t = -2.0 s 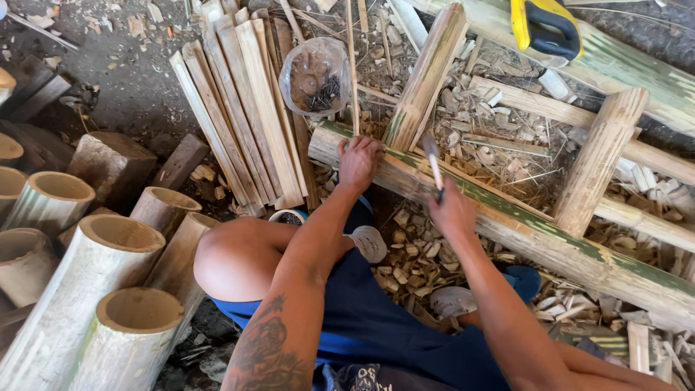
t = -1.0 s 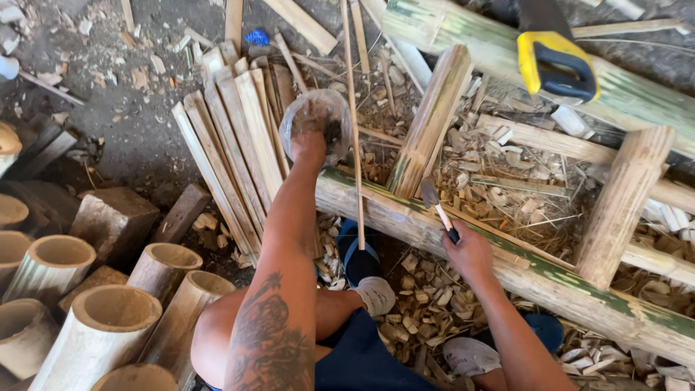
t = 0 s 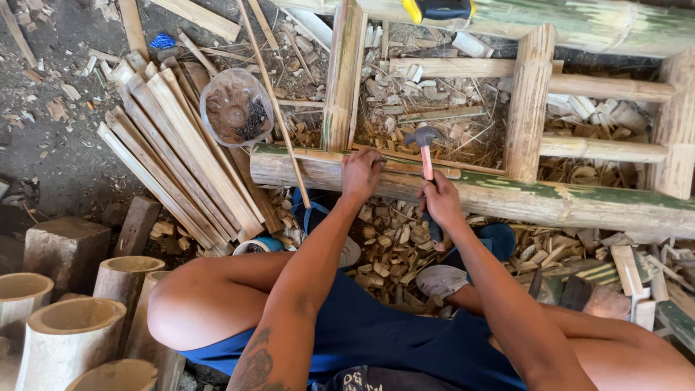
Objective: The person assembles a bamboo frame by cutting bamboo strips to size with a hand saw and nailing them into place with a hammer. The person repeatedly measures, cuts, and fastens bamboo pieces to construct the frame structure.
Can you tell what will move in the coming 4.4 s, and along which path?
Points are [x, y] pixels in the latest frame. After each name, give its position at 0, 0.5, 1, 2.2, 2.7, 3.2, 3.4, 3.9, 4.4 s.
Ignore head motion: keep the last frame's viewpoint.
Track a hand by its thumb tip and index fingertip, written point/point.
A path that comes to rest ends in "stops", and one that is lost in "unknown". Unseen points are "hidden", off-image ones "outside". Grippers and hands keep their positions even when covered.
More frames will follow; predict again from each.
claw hammer with orange and black handle: [427, 165] [423, 167] [411, 168] [421, 163] [432, 163] [392, 158] [393, 159] [391, 158] [397, 158]
short thin bamboo strip: [382, 164] [384, 163] [382, 164] [377, 164] [376, 164] [331, 173] stops
left hand: [379, 165]/[381, 162] [386, 162]/[384, 161] [385, 165]/[383, 162] [371, 169]/[374, 165] [372, 170]/[373, 168] [237, 106]/[240, 105] [253, 117]/[255, 117] [259, 119]/[258, 122] [284, 105]/[290, 103]
right hand: [426, 183]/[422, 170] [428, 197]/[430, 155] [417, 196]/[420, 152] [425, 198]/[428, 156] [426, 187]/[437, 178] [385, 178]/[398, 173] [387, 179]/[397, 172] [385, 177]/[395, 170] [391, 177]/[397, 174]

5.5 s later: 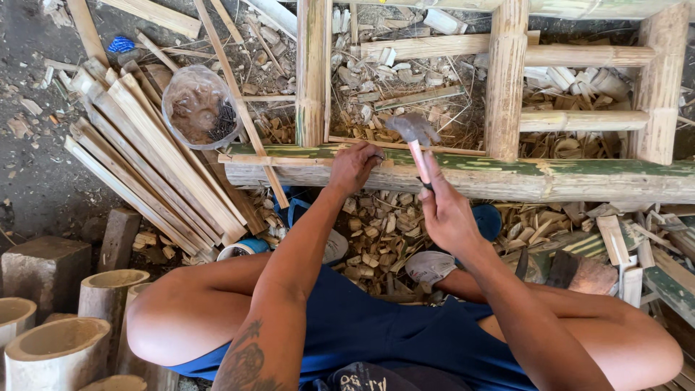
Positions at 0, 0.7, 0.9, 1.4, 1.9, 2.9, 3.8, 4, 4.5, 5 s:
claw hammer with orange and black handle: [419, 162] [413, 179] [406, 187] [412, 164] [419, 24] hidden hidden hidden outside outside
short thin bamboo strip: [317, 163] [319, 161] [319, 161] [319, 160] outside outside outside outside [626, 60] outside
left hand: [380, 161]/[379, 156] [378, 163]/[377, 159] [378, 164]/[377, 160] [380, 173]/[382, 153] outside unknown
right hand: [424, 194]/[431, 156] [418, 209]/[418, 172] [416, 213]/[419, 179] [413, 190]/[418, 159] [421, 41]/[422, 25] unknown

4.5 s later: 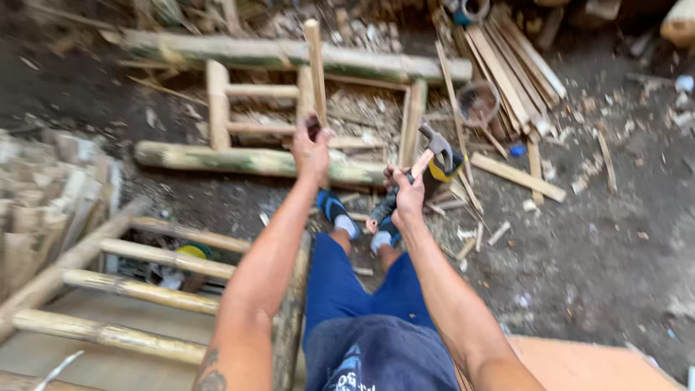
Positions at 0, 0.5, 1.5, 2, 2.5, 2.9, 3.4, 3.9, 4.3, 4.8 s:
claw hammer with orange and black handle: [419, 166] [413, 212] [452, 154] [498, 157] [388, 143] [406, 140] [384, 144] [414, 132] [407, 142] [334, 145]
short thin bamboo strip: [317, 87] [342, 158] [364, 148] [356, 154] [354, 160] [361, 125] [348, 140] [354, 156] stops
hand saw with yellow and black handle: [440, 171] [440, 171] [433, 163] [469, 170] stops
left hand: [327, 129]/[315, 111] [353, 160]/[355, 151] [374, 150]/[375, 146] [366, 157]/[368, 154] [365, 161]/[366, 158] [363, 124]/[364, 111] [347, 144]/[340, 132] [346, 154]/[349, 151] stops
right hand: [395, 172]/[403, 171] [396, 219]/[401, 216] [441, 161]/[455, 153] [483, 174]/[493, 164] [393, 150]/[397, 144] [389, 144]/[393, 143] [377, 155]/[378, 150] [405, 142]/[407, 137] [399, 151]/[402, 147] [339, 152]/[334, 141]

